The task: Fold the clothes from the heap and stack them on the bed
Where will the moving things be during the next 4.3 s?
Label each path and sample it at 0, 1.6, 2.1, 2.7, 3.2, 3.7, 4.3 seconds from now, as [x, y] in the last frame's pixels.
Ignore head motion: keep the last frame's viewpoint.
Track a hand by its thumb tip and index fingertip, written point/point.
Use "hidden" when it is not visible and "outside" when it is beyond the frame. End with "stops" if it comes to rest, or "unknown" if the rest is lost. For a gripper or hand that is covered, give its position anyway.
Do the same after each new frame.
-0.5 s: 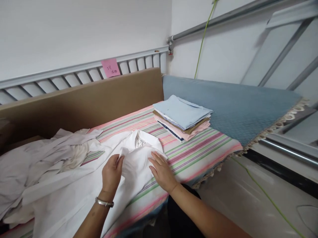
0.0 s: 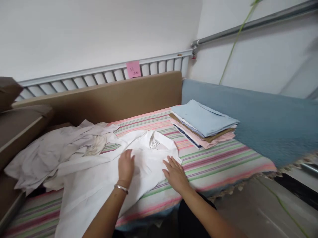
white shirt: [112, 178] [110, 177] [106, 188] [127, 178] [136, 174] [135, 179] [129, 178]
left hand: [136, 156]/[135, 151] [67, 156]/[69, 156] [56, 195]/[64, 191] unknown
right hand: [165, 169]/[164, 160] [119, 125]/[120, 123] [139, 147]/[142, 147] [149, 131]/[151, 130] [152, 132]/[151, 129] [147, 140]/[148, 135] [140, 140]/[141, 137]

